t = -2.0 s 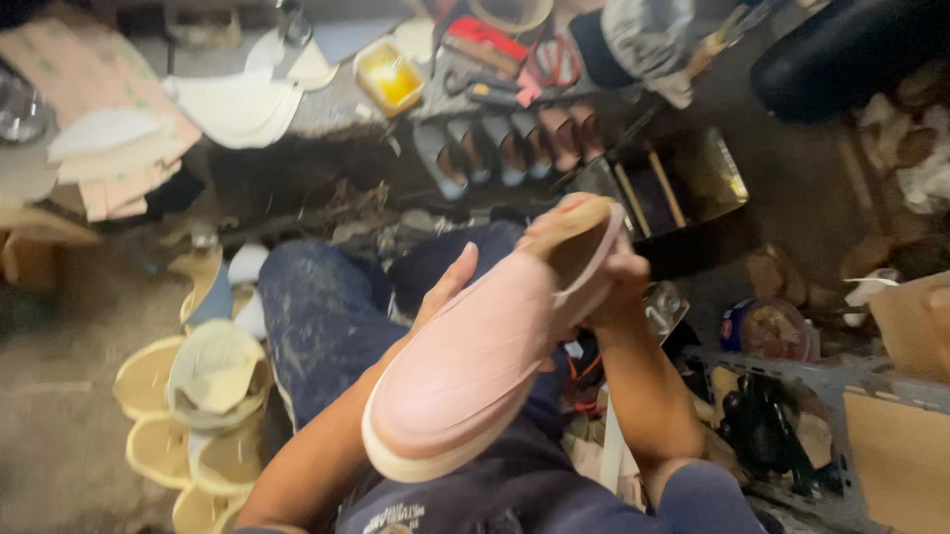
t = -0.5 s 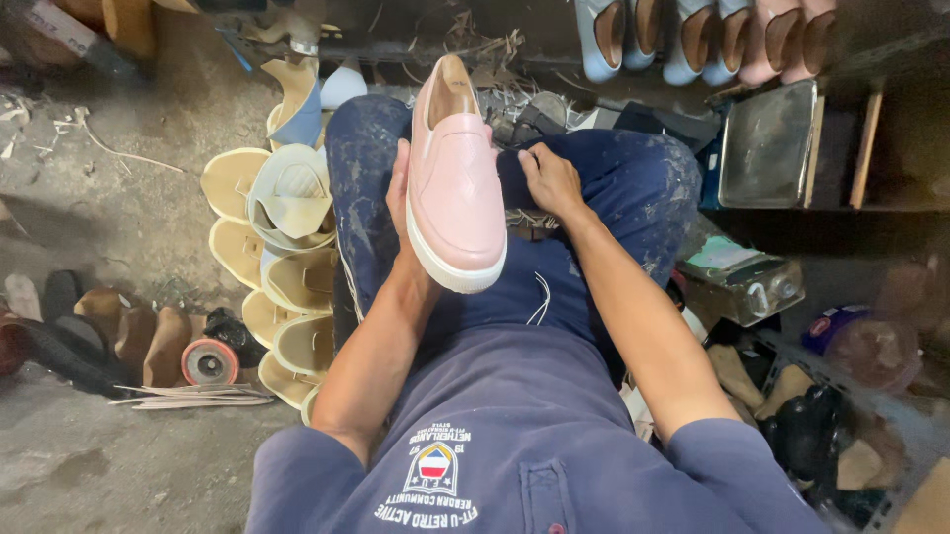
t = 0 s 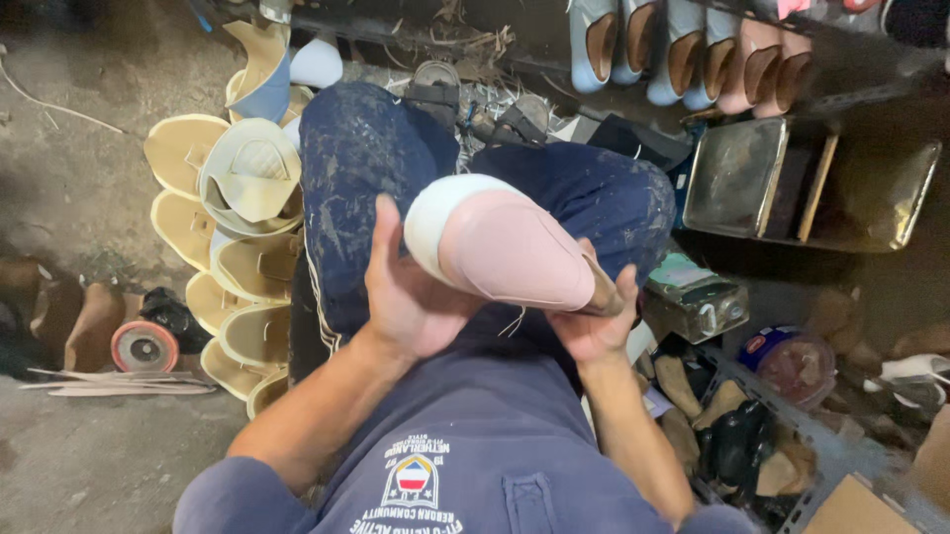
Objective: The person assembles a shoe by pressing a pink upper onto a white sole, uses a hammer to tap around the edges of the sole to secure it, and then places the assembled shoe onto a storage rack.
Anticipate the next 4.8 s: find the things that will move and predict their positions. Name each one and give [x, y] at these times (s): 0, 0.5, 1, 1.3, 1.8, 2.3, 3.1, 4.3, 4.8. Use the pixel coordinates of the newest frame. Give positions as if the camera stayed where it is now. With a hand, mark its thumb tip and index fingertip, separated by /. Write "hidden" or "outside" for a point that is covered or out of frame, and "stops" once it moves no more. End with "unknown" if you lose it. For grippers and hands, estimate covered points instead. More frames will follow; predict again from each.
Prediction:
pink slip-on shoe with white sole: [512, 252] [509, 279] [465, 281] [458, 287] [468, 257] [450, 243] [453, 232] [467, 238] [466, 234]
left hand: [381, 202]/[494, 190] [484, 260]/[490, 195] [466, 212]/[495, 180] [463, 205]/[490, 178] [456, 210]/[494, 154] [431, 192]/[449, 174] [430, 190]/[460, 186] [457, 202]/[472, 181] [447, 195]/[474, 184]
right hand: [630, 272]/[583, 243] [576, 388]/[546, 289] [558, 334]/[539, 293] [714, 26]/outside [556, 197]/[544, 157] [516, 251]/[499, 192] [535, 245]/[498, 176] [615, 192]/[502, 158] [615, 148]/[596, 106]

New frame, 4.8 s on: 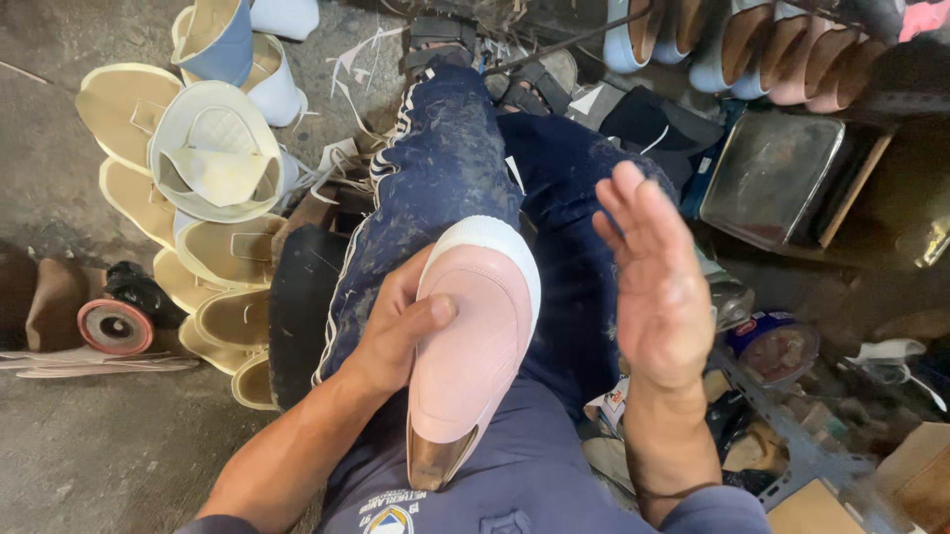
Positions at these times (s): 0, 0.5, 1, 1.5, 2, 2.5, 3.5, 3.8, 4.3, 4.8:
pink slip-on shoe with white sole: [469, 341] [467, 349] [444, 342] [475, 440] [508, 499] [506, 512] [476, 390] [470, 466] [495, 483] [500, 467]
left hand: [449, 305]/[481, 259] [453, 309]/[485, 244] [417, 295]/[454, 260] [448, 396]/[494, 328] [503, 470]/[534, 381] [530, 488]/[553, 401] [407, 369]/[440, 317] [421, 416]/[446, 355] [477, 479]/[487, 375] [477, 450]/[487, 361]
right hand: [670, 286]/[645, 190] [524, 349]/[473, 239] [630, 353]/[609, 285] [537, 510]/[544, 434] outside/[604, 476] outside/[600, 475] [538, 355]/[507, 321] [568, 458]/[611, 365] [531, 393]/[541, 346] [592, 492]/[577, 372]

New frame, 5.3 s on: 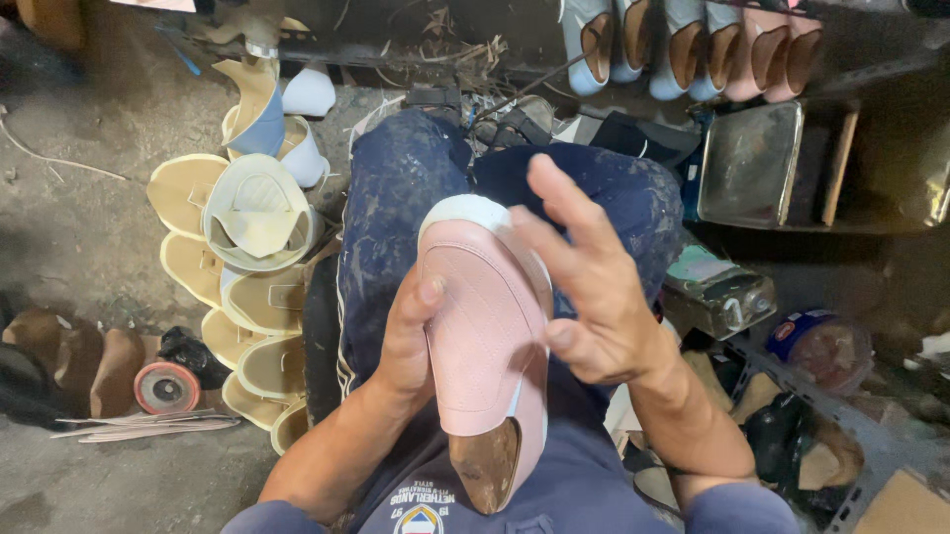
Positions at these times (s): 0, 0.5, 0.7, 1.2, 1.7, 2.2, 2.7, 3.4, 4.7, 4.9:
pink slip-on shoe with white sole: [487, 338] [456, 294] [534, 342] [481, 247] [454, 221] [430, 222] [421, 232] [463, 291] [480, 298] [482, 299]
left hand: [439, 285]/[472, 254] [304, 338]/[405, 236] [417, 285]/[528, 261] [432, 210]/[478, 205] [403, 192]/[445, 183] [378, 192]/[444, 175] [374, 205]/[455, 177] [398, 284]/[419, 258] [422, 267]/[482, 265] [415, 262]/[473, 266]
right hand: [555, 331]/[517, 217] [627, 310]/[552, 269] [650, 169]/[586, 203] [573, 109]/[598, 105] [496, 160]/[501, 144] [557, 66]/[547, 79] [557, 67]/[598, 27] [463, 348]/[451, 251] [486, 368]/[473, 278] [519, 271]/[526, 191]

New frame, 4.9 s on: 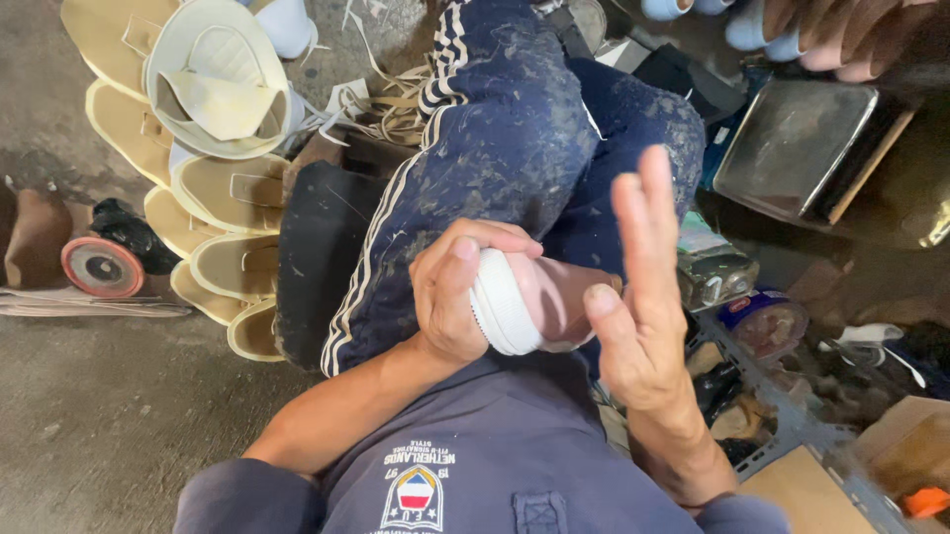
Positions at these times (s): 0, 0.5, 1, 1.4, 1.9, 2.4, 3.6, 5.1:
pink slip-on shoe with white sole: [534, 301] [517, 295] [523, 297] [519, 297] [514, 301] [504, 298] [530, 402] [589, 402]
left hand: [462, 244]/[524, 252] [449, 244]/[513, 245] [449, 246]/[487, 196] [447, 248]/[486, 195] [443, 255]/[471, 196] [432, 253]/[464, 194] [496, 373]/[499, 272] [539, 382]/[476, 259]
right hand: [600, 293]/[627, 184] [503, 368]/[497, 264] [531, 433]/[523, 313] [528, 414]/[511, 293] [520, 432]/[509, 311] [487, 427]/[490, 296] [524, 453]/[520, 365] [646, 512]/[647, 404]

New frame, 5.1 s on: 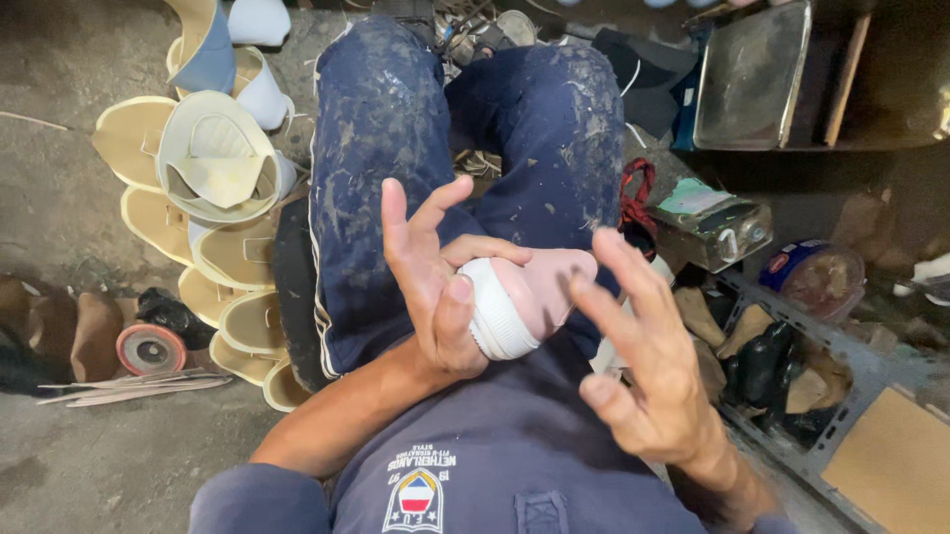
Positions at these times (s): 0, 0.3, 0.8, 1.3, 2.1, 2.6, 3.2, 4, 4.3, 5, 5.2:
pink slip-on shoe with white sole: [527, 300] [517, 325] [539, 308] [539, 335] [499, 296] [497, 253] [460, 394] [457, 371] [462, 365] [473, 323] [471, 330]
left hand: [464, 282]/[388, 190] [486, 303]/[403, 209] [486, 301]/[409, 202] [523, 333]/[427, 240] [462, 256]/[394, 154] [363, 160]/[393, 92] [516, 348]/[542, 255] [514, 325]/[537, 249] [511, 327]/[535, 243] [507, 339]/[509, 189] [508, 349]/[499, 206]
right hand: [596, 383]/[577, 282] [517, 366]/[495, 277] [543, 423]/[548, 323] [564, 354]/[519, 279] [484, 262]/[460, 185] [526, 314]/[553, 247] [609, 347]/[665, 239] [541, 355]/[561, 278] [545, 373]/[605, 244] [555, 356]/[660, 220] [507, 353]/[528, 269]

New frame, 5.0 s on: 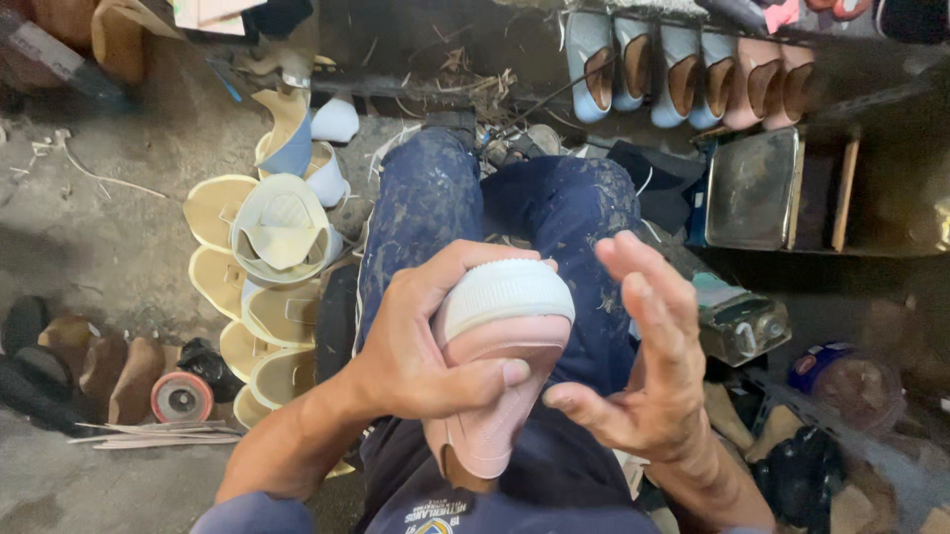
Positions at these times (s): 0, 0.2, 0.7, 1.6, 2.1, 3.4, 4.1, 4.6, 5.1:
pink slip-on shoe with white sole: [494, 356] [492, 363] [487, 362] [472, 339] [469, 334] [437, 286] [456, 310] [451, 313] [477, 319]
left hand: [520, 370]/[529, 256] [521, 382]/[520, 268] [505, 378]/[510, 270] [490, 338]/[501, 250] [488, 335]/[494, 245] [415, 249]/[408, 175] [417, 257]/[440, 193] [416, 258]/[461, 180] [456, 274]/[510, 195]
right hand: [560, 396]/[639, 283] [519, 392]/[540, 317] [533, 391]/[586, 360] [503, 363]/[526, 285] [501, 353]/[548, 329] [545, 281]/[531, 251] [580, 234]/[582, 203] [538, 311]/[534, 237] [563, 241]/[537, 193]

